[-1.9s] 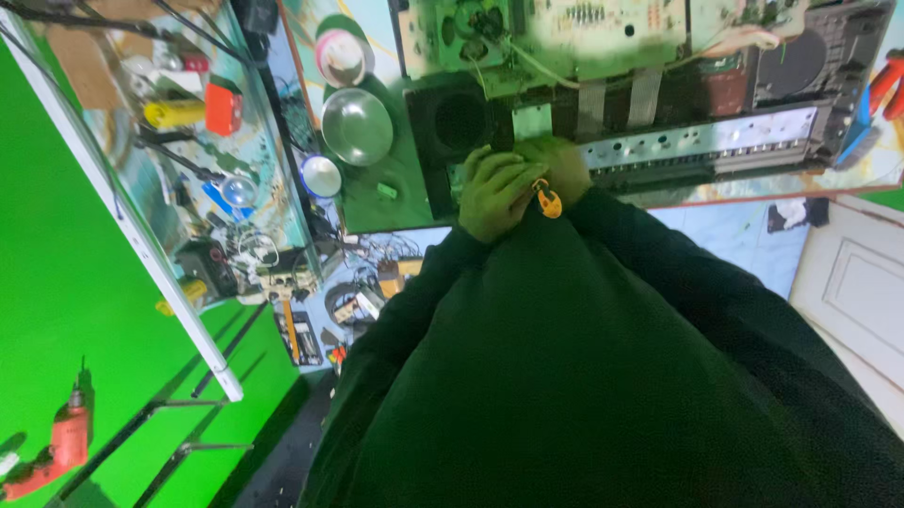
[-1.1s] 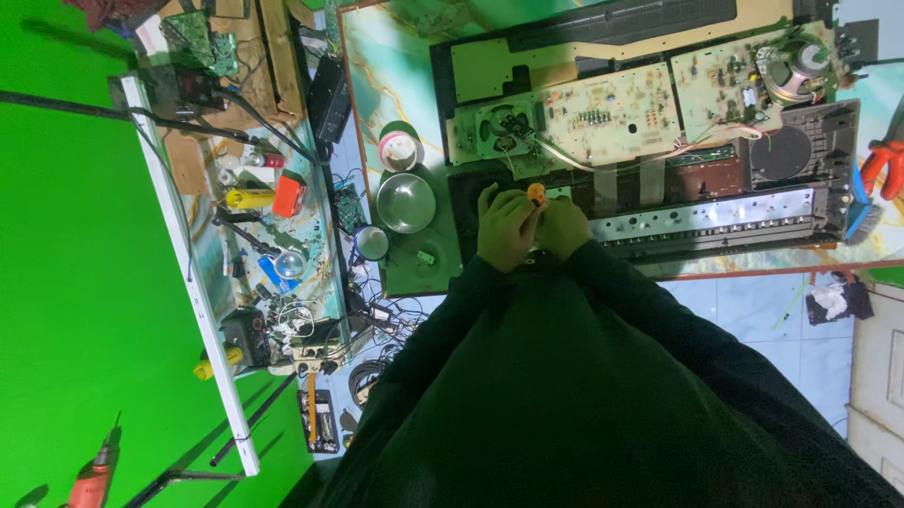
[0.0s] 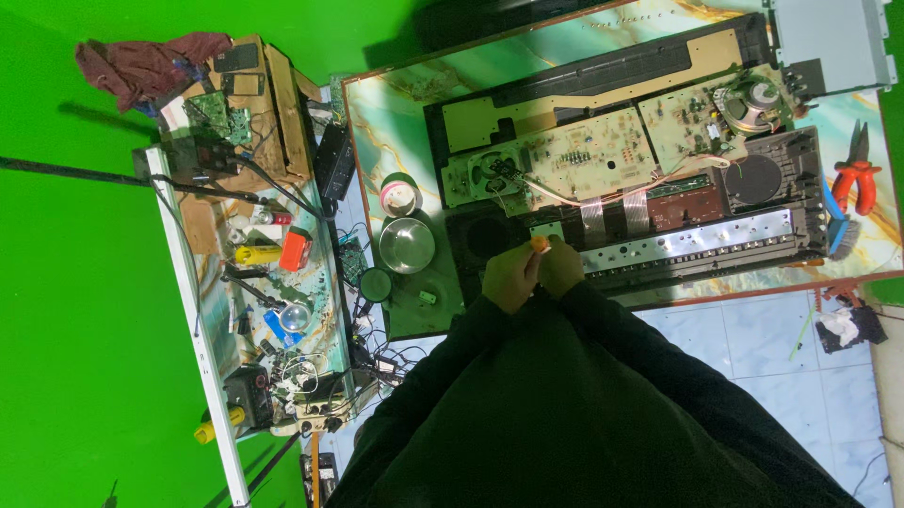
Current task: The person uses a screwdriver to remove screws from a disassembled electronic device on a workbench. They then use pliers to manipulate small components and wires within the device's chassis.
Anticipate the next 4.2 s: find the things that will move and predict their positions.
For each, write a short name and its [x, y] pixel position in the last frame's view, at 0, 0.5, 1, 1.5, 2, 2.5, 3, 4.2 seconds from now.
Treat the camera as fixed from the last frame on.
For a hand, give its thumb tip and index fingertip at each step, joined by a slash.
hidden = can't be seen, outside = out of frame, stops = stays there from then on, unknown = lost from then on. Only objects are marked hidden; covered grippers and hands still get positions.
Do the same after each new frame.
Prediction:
orange and black screwdriver: [540, 246] [533, 241] [538, 249] [547, 251] [534, 261] [532, 258] [530, 254] [532, 265]
left hand: [541, 250]/[541, 244] [538, 253]/[538, 249] [529, 258]/[532, 244] [546, 258]/[544, 239] [540, 261]/[534, 241] [535, 256]/[535, 241] [538, 258]/[537, 239] [536, 270]/[530, 251]
right hand: [536, 249]/[541, 246] [558, 263]/[548, 228] [529, 258]/[532, 239] [545, 265]/[539, 243] [543, 270]/[535, 253] [535, 272]/[530, 252] [538, 265]/[534, 247] [537, 279]/[531, 257]

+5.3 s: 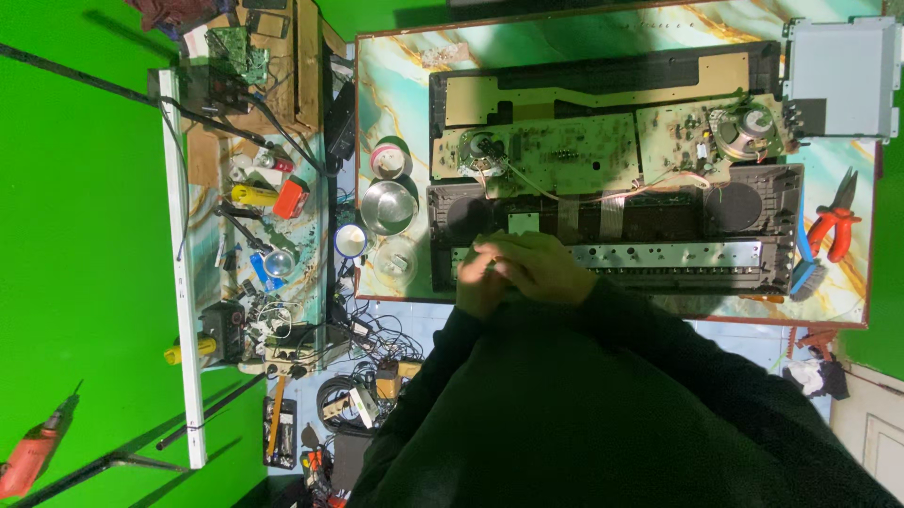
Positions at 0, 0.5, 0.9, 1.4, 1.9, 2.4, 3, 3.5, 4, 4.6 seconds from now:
orange and black screwdriver: [493, 260] [489, 263] [487, 263] [486, 251] [486, 251] [494, 255] [498, 261] [489, 256] [491, 258] [469, 268]
left hand: [503, 264]/[502, 257] [496, 267]/[499, 253] [497, 259]/[496, 256] [498, 252]/[495, 241] [497, 263]/[499, 255] [497, 268]/[509, 250] [513, 269]/[513, 236] [502, 262]/[507, 243] [505, 263]/[509, 242] [490, 262]/[493, 259]
right hand: [495, 268]/[482, 250] [486, 273]/[484, 257] [498, 262]/[482, 247] [490, 257]/[482, 239] [491, 260]/[480, 241] [501, 269]/[495, 254] [497, 274]/[499, 258] [493, 274]/[489, 261] [491, 270]/[492, 258] [528, 288]/[529, 272]

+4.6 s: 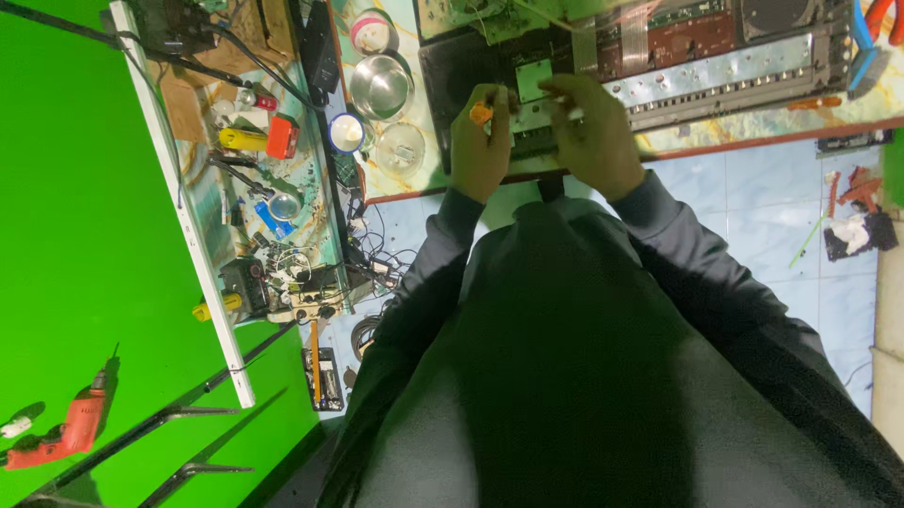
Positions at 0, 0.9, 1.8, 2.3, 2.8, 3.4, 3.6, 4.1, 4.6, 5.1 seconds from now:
orange and black screwdriver: [482, 114] [592, 181] [629, 314] [632, 360] [738, 342] [868, 323] [825, 295] [723, 207] [729, 172] [769, 136]
left hand: [504, 99]/[508, 99] [616, 186]/[619, 179] [649, 312]/[647, 305] [656, 358]/[647, 343] [769, 336]/[747, 343] [865, 329]/[878, 294] [824, 304]/[843, 266] [723, 224]/[719, 198] [726, 189]/[730, 162] [737, 149]/[744, 136]
right hand: [551, 110]/[550, 90] [750, 202]/[746, 203] [778, 298]/[763, 301] [757, 339]/[757, 344] [868, 324]/[868, 316] outside [857, 278]/[853, 267] [772, 183]/[761, 184] [759, 161]/[753, 155] [771, 142]/[773, 129]

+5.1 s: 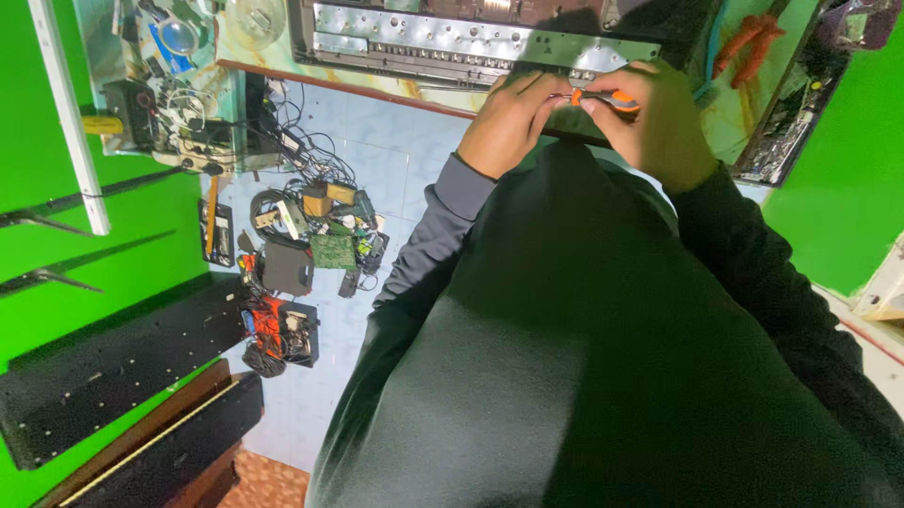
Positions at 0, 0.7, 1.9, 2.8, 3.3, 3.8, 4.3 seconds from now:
orange and black screwdriver: [588, 97] [599, 88] [600, 92] [582, 94] [555, 87] [533, 101] [535, 110]
left hand: [557, 101]/[565, 89] [574, 95]/[580, 86] [576, 94]/[578, 82] [534, 95]/[544, 83] [501, 90]/[507, 84] [483, 106]/[495, 96] [513, 121]/[524, 105]
right hand: [586, 104]/[596, 92] [599, 96]/[602, 79] [604, 99]/[605, 87] [586, 106]/[597, 87] [563, 93]/[577, 69] [490, 103]/[490, 91] [514, 115]/[527, 104]

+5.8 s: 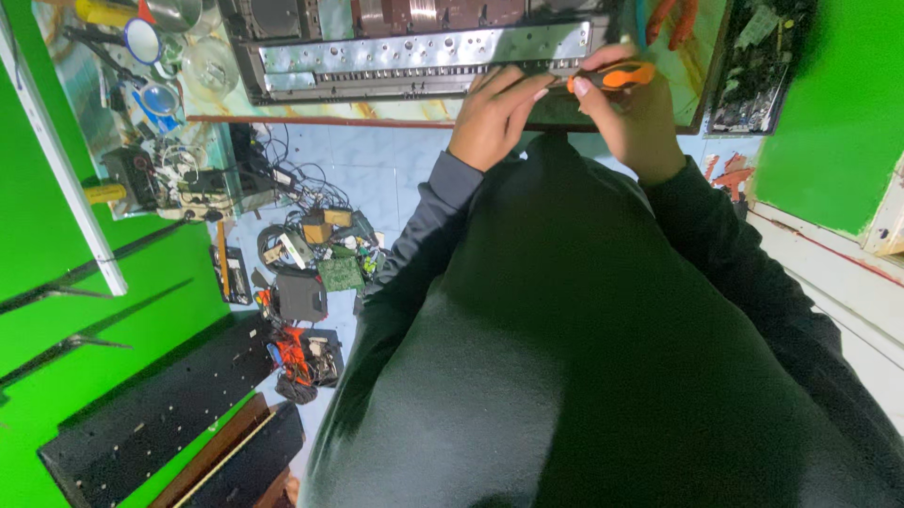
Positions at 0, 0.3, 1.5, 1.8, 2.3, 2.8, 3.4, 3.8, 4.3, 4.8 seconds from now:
orange and black screwdriver: [588, 82] [553, 76] [521, 67] [497, 65] [511, 55] [524, 43] stops
left hand: [535, 97]/[547, 74] [496, 83]/[499, 66] [442, 79]/[442, 75] [389, 90]/[394, 82] [285, 112]/[297, 116] [212, 142]/[220, 135] [165, 50]/[175, 45] outside outside outside
right hand: [581, 86]/[588, 68] [543, 85]/[562, 70] [523, 66]/[522, 69] [477, 71]/[481, 74] [367, 87]/[373, 89] [293, 123]/[299, 129] [246, 15]/[263, 32] outside outside outside

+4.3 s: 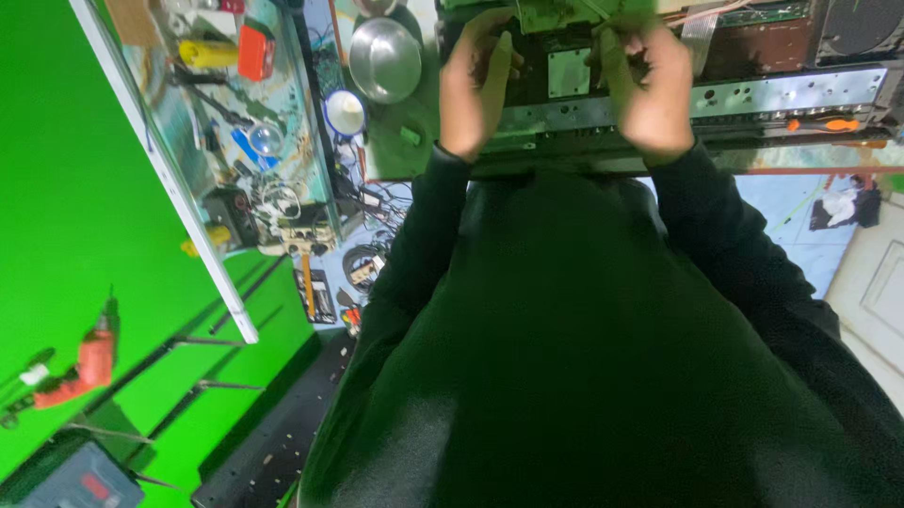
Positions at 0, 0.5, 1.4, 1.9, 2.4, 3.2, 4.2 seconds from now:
small green circuit board with wires: hidden outside outside [555, 30] [551, 83] [550, 65] [541, 60]
left hand: [507, 44]/[506, 12] outside outside [557, 52]/[548, 6] [542, 97]/[537, 65] [540, 74]/[541, 51] [533, 68]/[532, 47]
right hand: [616, 38]/[611, 33] outside outside outside [563, 68]/[584, 26] [551, 83]/[567, 41] [552, 81]/[562, 65]

